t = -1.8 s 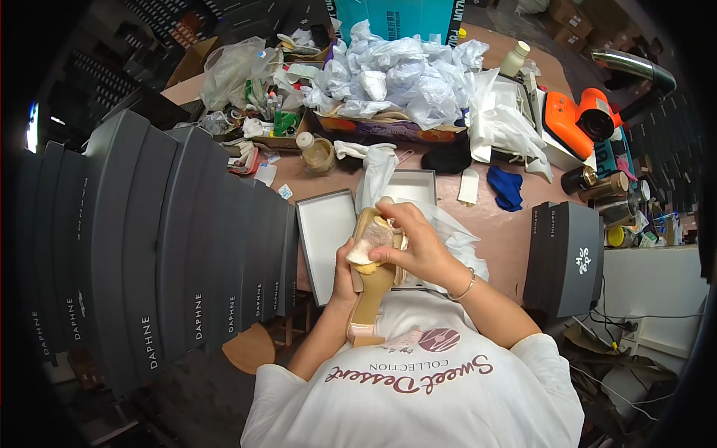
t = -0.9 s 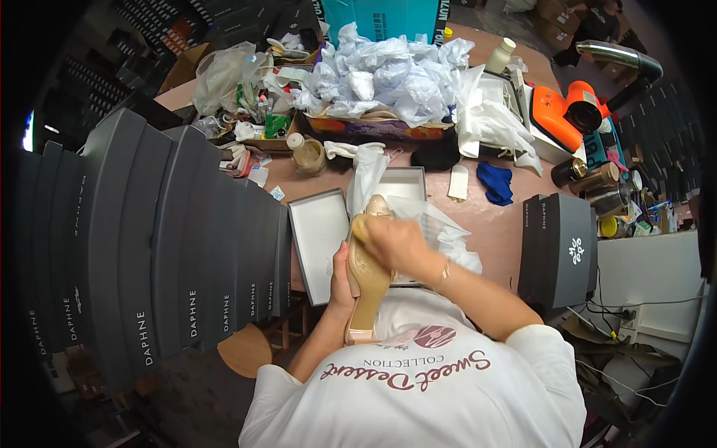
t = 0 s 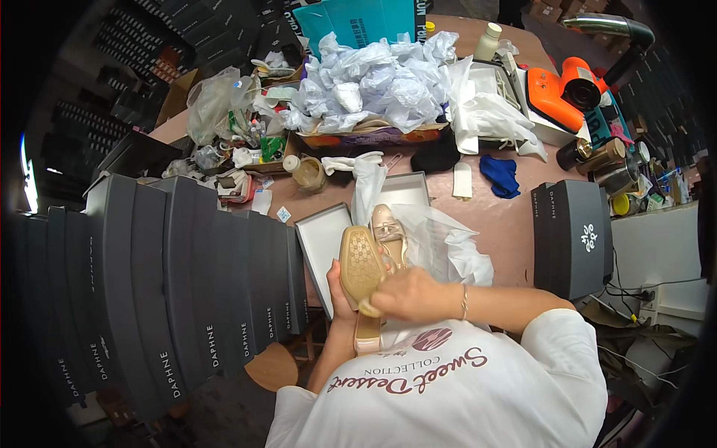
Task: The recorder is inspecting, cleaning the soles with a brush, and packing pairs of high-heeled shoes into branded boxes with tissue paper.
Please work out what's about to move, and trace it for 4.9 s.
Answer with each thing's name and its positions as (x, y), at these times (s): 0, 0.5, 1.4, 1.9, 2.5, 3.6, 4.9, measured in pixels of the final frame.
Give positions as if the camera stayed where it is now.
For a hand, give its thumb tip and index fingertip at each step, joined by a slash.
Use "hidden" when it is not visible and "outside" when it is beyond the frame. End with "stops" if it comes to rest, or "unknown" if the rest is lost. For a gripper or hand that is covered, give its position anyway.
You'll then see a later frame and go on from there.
beige slingback high-heeled shoe: (363, 284) (348, 281) (334, 263) (340, 288) (348, 285) (367, 294) (358, 283)
yellow and white cleaning sponge: (369, 307) (372, 207) (302, 174) (318, 142) (310, 162) (366, 269) (360, 219)
left hand: (329, 260)/(365, 246) (309, 256)/(342, 237) (299, 241)/(328, 225) (301, 267)/(330, 246) (311, 262)/(338, 243) (339, 252)/(369, 246) (345, 248)/(353, 232)
right hand: (369, 274)/(379, 269) (379, 188)/(365, 198) (311, 173)/(289, 162) (322, 143)/(307, 120) (315, 161)/(294, 145) (370, 278)/(378, 270) (360, 238)/(364, 227)

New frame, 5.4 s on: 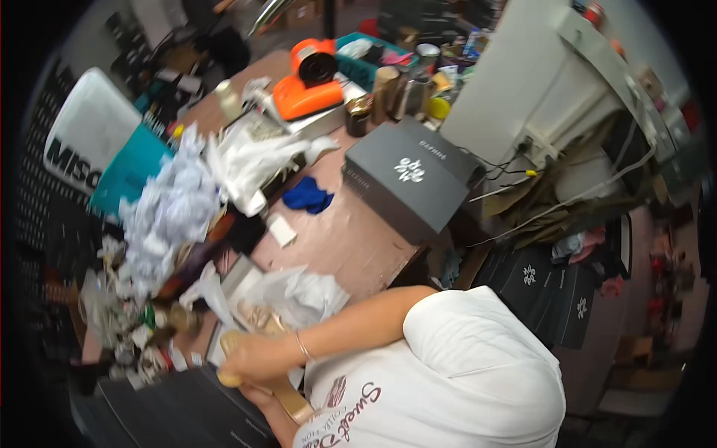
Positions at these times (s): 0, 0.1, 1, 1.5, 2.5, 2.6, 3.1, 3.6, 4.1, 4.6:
beige slingback high-heeled shoe: (278, 389) (285, 382) (286, 358) (273, 350) (238, 341) (236, 345) (271, 341) (272, 355) (237, 364) (237, 364)
beige slingback high-heeled shoe: (260, 318) (260, 318) (260, 318) (260, 318) (260, 318) (260, 318) (260, 318) (260, 318) (266, 317) (256, 350)
yellow and white cleaning sponge: (230, 377) (224, 357) (269, 368) (260, 398) (280, 399) (284, 382) (263, 361) (251, 302) (285, 296) (221, 280)
left hand: (224, 366)/(231, 345) (224, 369)/(234, 347) (235, 351)/(249, 325) (223, 361)/(243, 330) (188, 348)/(200, 319) (184, 352)/(194, 322) (214, 339)/(230, 309) (221, 346)/(232, 323) (301, 325)/(280, 315) (261, 379)/(263, 355)
right hand: (228, 357)/(226, 352) (237, 363)/(228, 351) (271, 362)/(267, 354) (267, 382)/(258, 376) (284, 393)/(275, 388) (289, 375)/(279, 370) (270, 355)/(262, 350) (236, 290)/(243, 294) (272, 280)/(276, 289) (213, 280)/(218, 285)

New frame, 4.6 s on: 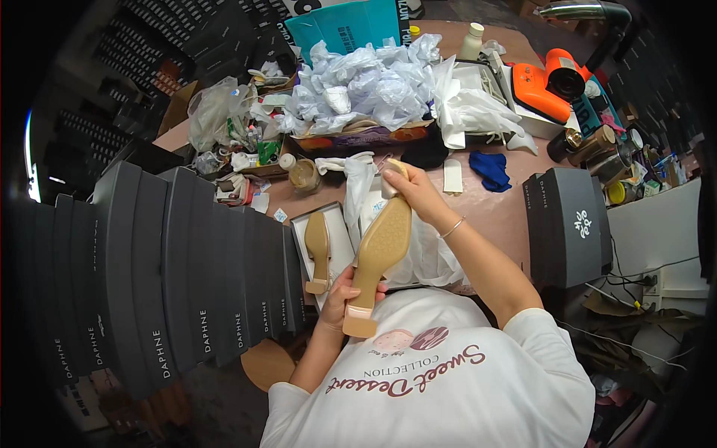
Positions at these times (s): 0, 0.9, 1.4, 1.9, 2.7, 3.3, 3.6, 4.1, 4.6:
beige slingback high-heeled shoe: (378, 258) (372, 266) (363, 271) (358, 274) (342, 272) (349, 273) (344, 274) (352, 271) (366, 263)
yellow and white cleaning sponge: (392, 176) (362, 280) (353, 298) (373, 199) (305, 175) (412, 124) (314, 161) (363, 273) (356, 282)
clear plastic bottle with white cap: (298, 170) (298, 170) (298, 170) (298, 170) (298, 178) (347, 131) (295, 170) stops
left hand: (354, 284)/(370, 265) (355, 229)/(384, 224) (344, 242)/(370, 231) (335, 239)/(360, 226) (316, 254)/(338, 239) (326, 252)/(348, 238) (318, 254)/(340, 237) (330, 245)/(352, 230) (347, 236)/(370, 224)
right hand: (386, 171)/(384, 178) (370, 283)/(376, 274) (363, 284)/(370, 274) (365, 187)/(363, 191) (308, 171)/(286, 163) (381, 120)/(387, 108) (309, 162)/(294, 147) (359, 266)/(358, 260) (361, 265)/(367, 254)

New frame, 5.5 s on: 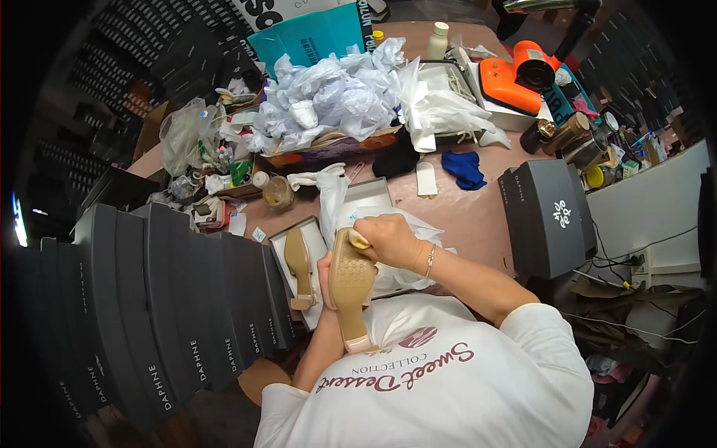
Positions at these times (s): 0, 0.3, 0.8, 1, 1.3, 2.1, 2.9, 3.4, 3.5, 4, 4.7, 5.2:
beige slingback high-heeled shoe: (299, 267) (299, 267) (299, 267) (299, 267) (299, 267) (299, 267) (292, 272) (340, 276) (339, 275) (331, 267) stops
beige slingback high-heeled shoe: (352, 289) (351, 297) (349, 305) (340, 289) (312, 269) (359, 254) (385, 242) (380, 255) (381, 253) (370, 245) (368, 252) (365, 251)
yellow and white cleaning sponge: (358, 239) (354, 271) (334, 262) (360, 228) (360, 332) (402, 190) stops
left hand: (326, 251)/(354, 239) (328, 255)/(355, 243) (322, 260)/(354, 246) (313, 251)/(339, 237) (283, 240)/(305, 219) (304, 242)/(301, 228) (315, 286)/(314, 284) (352, 294)/(375, 290) (350, 293)/(371, 288) (326, 278)/(349, 263) (343, 295)/(336, 279) (339, 300)/(330, 278)
right hand: (369, 312)/(379, 303) (358, 286)/(366, 276) (337, 260)/(338, 249) (348, 249)/(355, 240) (360, 327)/(358, 321) (363, 293)/(349, 282) (400, 252)/(375, 257) (397, 268)/(382, 290) (396, 270)/(382, 289) (384, 260)/(371, 265) (391, 278)/(387, 248) (389, 272)/(381, 264)

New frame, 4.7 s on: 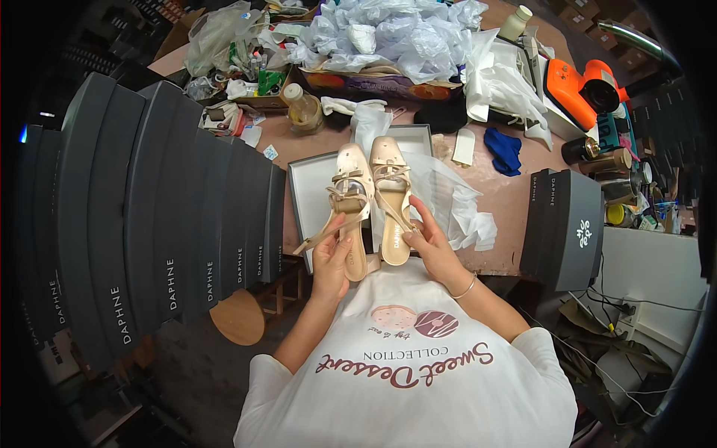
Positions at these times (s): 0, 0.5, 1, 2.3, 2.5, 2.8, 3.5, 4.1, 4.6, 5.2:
beige slingback high-heeled shoe: (351, 208) (352, 205) (357, 207) (314, 207) stops
beige slingback high-heeled shoe: (391, 198) (389, 195) (393, 198) (480, 210) (480, 210) (480, 210) (480, 210) (480, 210) (479, 210) (463, 243)
white translucent shoe bag: (466, 218) (466, 218) (466, 218) (395, 197) (396, 208) (405, 213) (397, 202) (434, 164) (430, 178) (473, 203)
left hand: (349, 238)/(345, 218) (345, 242)/(341, 215) (343, 246)/(336, 222) (373, 208)/(365, 190) (385, 191)/(390, 182) (381, 200)/(387, 186) (354, 203)/(349, 170) (353, 147)/(370, 124) (406, 159)/(399, 152) (434, 225)/(435, 211)
right hand: (407, 233)/(410, 201) (408, 227)/(401, 215) (402, 239)/(404, 226) (410, 221)/(406, 216) (423, 228)/(418, 222) (422, 217)/(420, 200) (434, 197)/(431, 207) (467, 180)/(472, 172) (464, 238)/(482, 218) (467, 230)/(442, 222)

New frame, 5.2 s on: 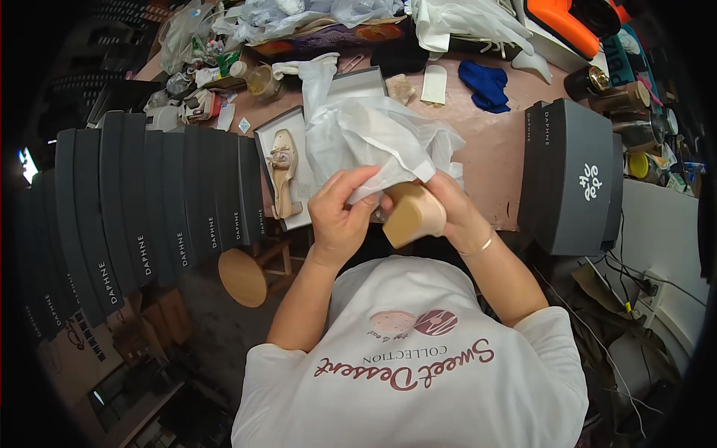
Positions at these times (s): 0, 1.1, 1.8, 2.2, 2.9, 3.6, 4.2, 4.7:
beige slingback high-heeled shoe: (401, 190) (495, 160) (453, 132) (431, 120) hidden hidden hidden hidden
white translucent shoe bag: (381, 140) (489, 171) (439, 130) (432, 132) (461, 131) stops
white translucent shoe bag: (317, 87) (317, 87) (317, 87) (317, 87) (317, 87) (517, 83) (538, 66) (538, 66)
white tissue paper sheet: (334, 151) (334, 151) (334, 151) (334, 151) (392, 153) (327, 160) (341, 218) (338, 203)
left hand: (358, 172)/(356, 156) (444, 280)/(439, 235) (408, 213)/(411, 172) (410, 234)/(439, 229) (379, 141)/(377, 140) (299, 212)/(311, 201) (323, 251)/(335, 247) (322, 240)/(332, 234)
right hand: (410, 174)/(384, 168) (484, 187)/(481, 160) (456, 162)/(451, 146) (445, 142)/(436, 126) (376, 131)/(375, 91) (473, 123)/(477, 110) (392, 162)/(390, 154) (392, 125)/(392, 123)

